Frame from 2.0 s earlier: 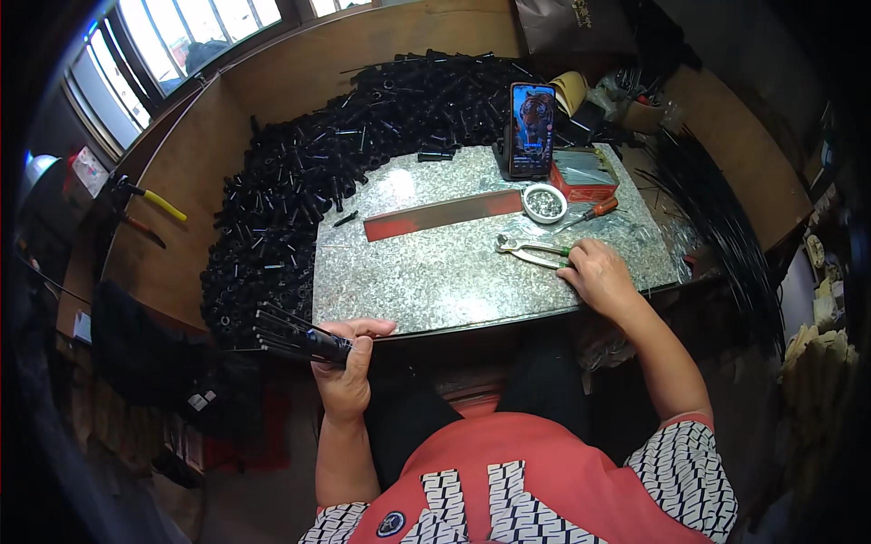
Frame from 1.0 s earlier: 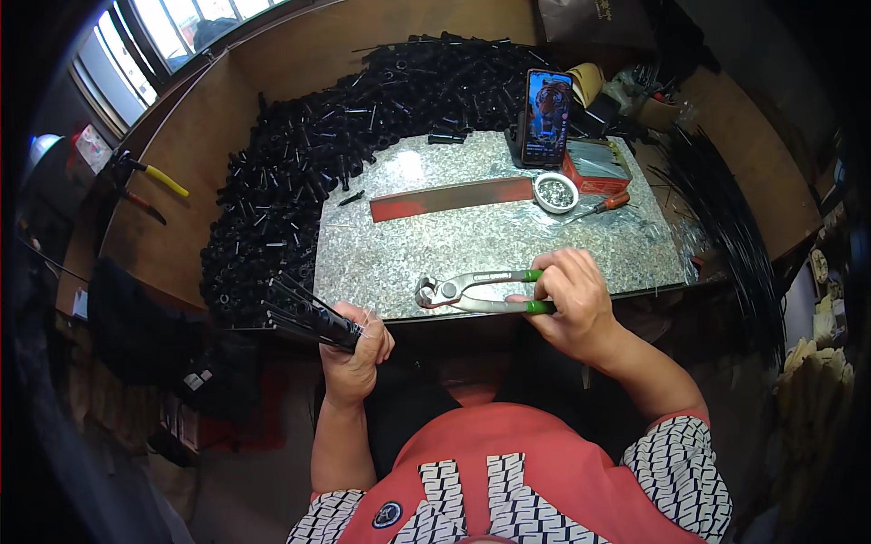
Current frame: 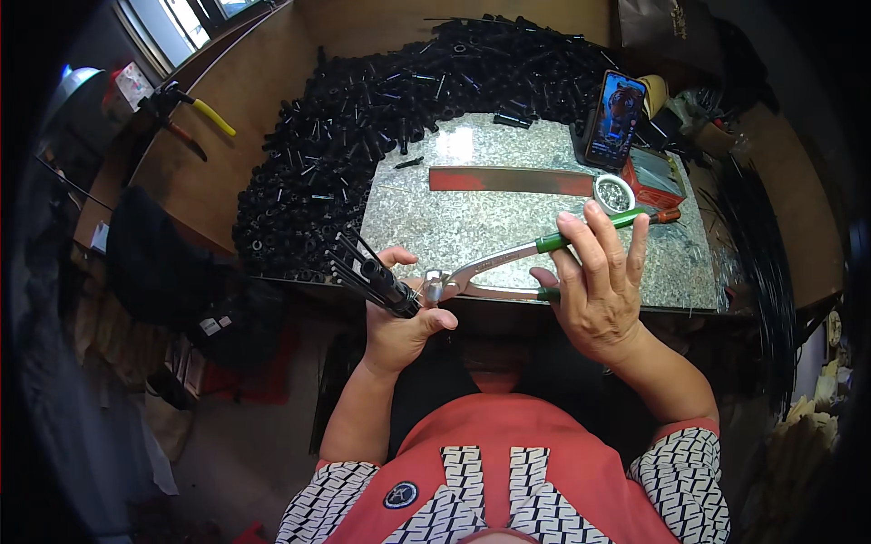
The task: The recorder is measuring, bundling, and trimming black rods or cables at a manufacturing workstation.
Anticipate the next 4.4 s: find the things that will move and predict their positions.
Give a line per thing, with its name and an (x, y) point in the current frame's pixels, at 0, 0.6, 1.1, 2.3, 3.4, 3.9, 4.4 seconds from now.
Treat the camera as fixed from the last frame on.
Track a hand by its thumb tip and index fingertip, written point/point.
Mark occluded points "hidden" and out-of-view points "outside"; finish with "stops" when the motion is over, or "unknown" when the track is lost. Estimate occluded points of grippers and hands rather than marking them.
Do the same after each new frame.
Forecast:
green-handled end-cutting pincers: (524, 269) (507, 346) (507, 350) (532, 362) (531, 322) (554, 321) (535, 327)
bundle of black umbrella ribs: (391, 291) (416, 306) (412, 295) (443, 300) (438, 292) (454, 294) (443, 290)
left hand: (459, 318)/(409, 260) (456, 356)/(445, 288) (457, 340)/(453, 297) (483, 362)/(471, 312) (471, 347)/(462, 286) (493, 356)/(468, 280) (493, 339)/(456, 285)
right hand: (545, 269)/(560, 246) (532, 379)/(539, 355) (536, 364)/(527, 373) (548, 388)/(543, 395) (543, 340)/(563, 327) (573, 326)/(597, 310) (550, 348)/(570, 323)

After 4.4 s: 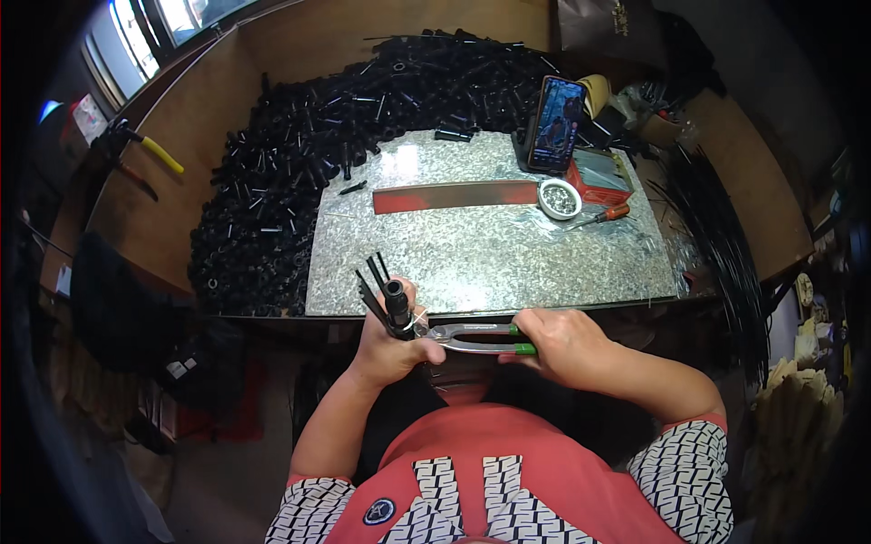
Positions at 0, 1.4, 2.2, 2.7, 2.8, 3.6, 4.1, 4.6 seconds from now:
green-handled end-cutting pincers: (493, 339) (524, 300) (517, 306) (525, 310) (524, 310) (516, 318) (524, 315) (508, 348)
bundle of black umbrella ribs: (396, 313) (393, 311) (408, 303) (408, 310) (409, 311) (408, 308) (413, 309) (409, 325)
left hand: (451, 356)/(409, 306) (438, 355)/(411, 323) (459, 331)/(422, 322) (462, 347)/(427, 325) (460, 346)/(428, 324) (458, 344)/(425, 325) (461, 343)/(432, 325) (448, 364)/(432, 326)
right hand: (510, 357)/(527, 331) (554, 293)/(567, 288) (553, 299)/(566, 301) (548, 303)/(566, 299) (549, 302)/(563, 300) (548, 317)/(564, 311) (564, 303)/(569, 312) (530, 362)/(540, 342)

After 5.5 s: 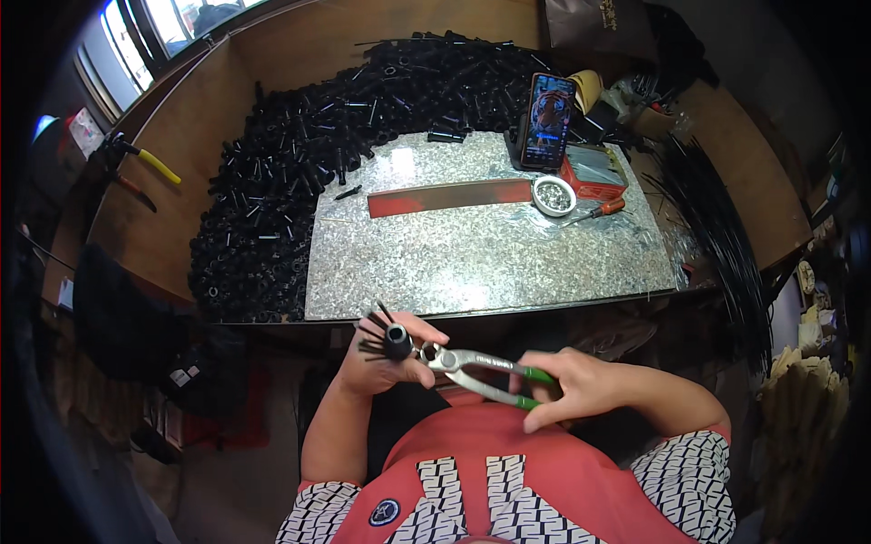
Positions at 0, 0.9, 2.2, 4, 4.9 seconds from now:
green-handled end-cutting pincers: (494, 377) (509, 342) (496, 354) (535, 187) (523, 186)
bundle of black umbrella ribs: (395, 344) (423, 327) (410, 328) (391, 346) (394, 341)
left hand: (428, 393)/(439, 336) (456, 370)/(455, 326) (447, 381)/(449, 326) (444, 367)/(418, 308) (449, 360)/(420, 305)
right hand: (531, 426)/(529, 391) (538, 362)/(518, 325) (505, 375)/(485, 337) (556, 201)/(561, 198) (531, 208)/(532, 213)

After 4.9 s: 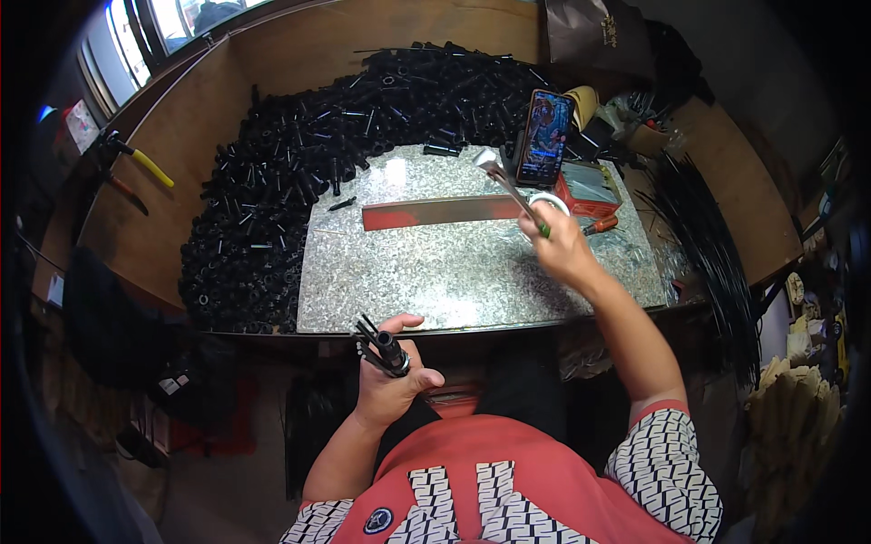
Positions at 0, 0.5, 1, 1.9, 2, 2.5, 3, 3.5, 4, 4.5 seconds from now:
green-handled end-cutting pincers: (521, 201) (430, 358) (412, 368) (428, 336) (428, 336) (411, 307) (453, 366) (453, 365) (458, 369) (459, 378)
bundle of black umbrella ribs: (389, 355) (384, 341) (384, 344) (386, 353) (386, 353) (374, 356) (361, 356) (370, 357) (382, 352) (368, 364)
left hand: (444, 376)/(415, 319) (443, 380)/(413, 316) (446, 381)/(424, 323) (438, 385)/(408, 311) (436, 386)/(412, 312) (421, 390)/(405, 308) (398, 394)/(414, 333) (417, 391)/(413, 340) (433, 388)/(420, 342) (414, 409)/(413, 348)
right hand: (528, 224)/(529, 228) (430, 365)/(426, 346) (432, 368)/(422, 350) (417, 358)/(418, 349) (417, 360)/(418, 346) (402, 366)/(410, 339) (503, 367)/(463, 331) (493, 367)/(459, 325) (503, 382)/(467, 337) (514, 384)/(469, 350)

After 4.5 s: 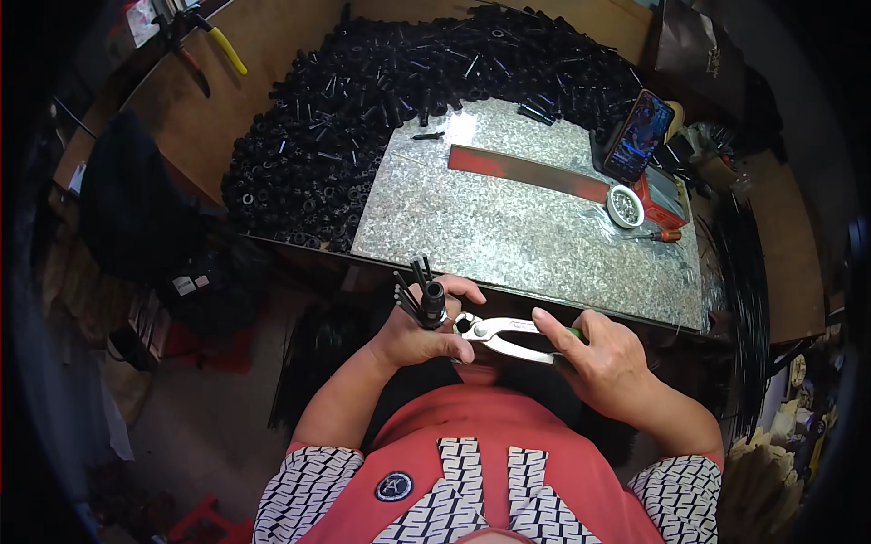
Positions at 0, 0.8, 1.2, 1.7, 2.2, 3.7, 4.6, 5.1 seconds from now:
green-handled end-cutting pincers: (524, 340) (505, 345) (493, 332) (497, 335) (490, 337) (557, 256) stops
bundle of black umbrella ribs: (427, 305) (413, 310) (399, 304) (404, 306) (397, 311) (320, 271) (688, 273) (471, 308)
left hand: (470, 363)/(475, 299) (469, 346)/(467, 318) (389, 345)/(452, 292) (401, 343)/(453, 301) (444, 365)/(444, 295) (245, 272)/(333, 226) (501, 385)/(513, 381) (485, 286)/(458, 232)
right hand: (564, 361)/(540, 314) (541, 367)/(520, 317) (537, 351)/(515, 298) (542, 359)/(516, 307) (537, 363)/(505, 303) (533, 329)/(534, 290) (562, 334)/(570, 321) (465, 370)/(478, 348)

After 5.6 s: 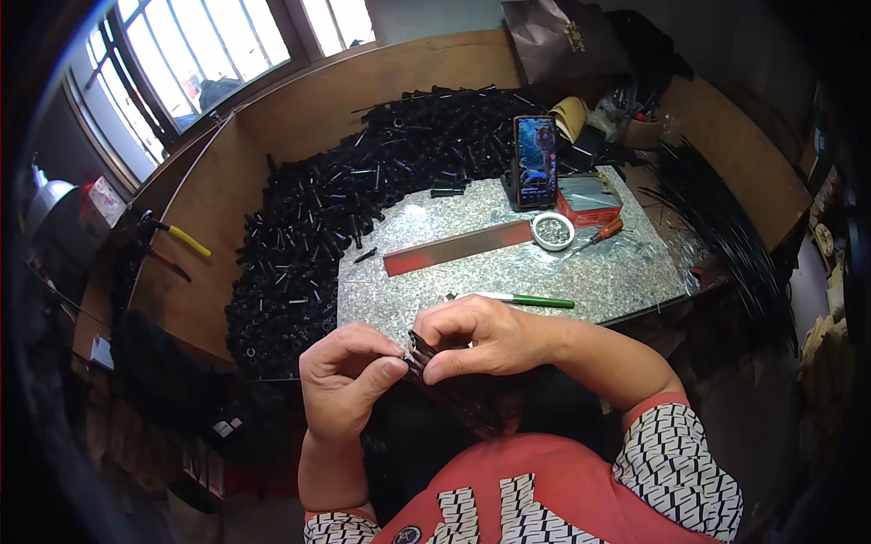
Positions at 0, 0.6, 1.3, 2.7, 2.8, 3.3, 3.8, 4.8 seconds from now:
bundle of black umbrella ribs: (442, 384) (457, 364) (470, 350) (433, 356) (432, 355) (420, 358) (425, 358) (430, 367)
black plastic notched cap: hidden hidden hidden (368, 305) (371, 306) (377, 310) (381, 310) (403, 319)
left hand: (401, 364)/(394, 355) (431, 338)/(435, 330) (314, 320)/(307, 311) (366, 326)/(361, 291) (373, 330)/(369, 293) (377, 324)/(376, 297) (378, 327)/(377, 302) (393, 326)/(395, 260)
right hand: (434, 380)/(444, 362) (453, 359)/(458, 346) (471, 312)/(469, 297) (417, 329)/(424, 321) (412, 331)/(418, 324) (412, 334)/(415, 330) (411, 331)/(413, 335) (419, 350)/(429, 355)

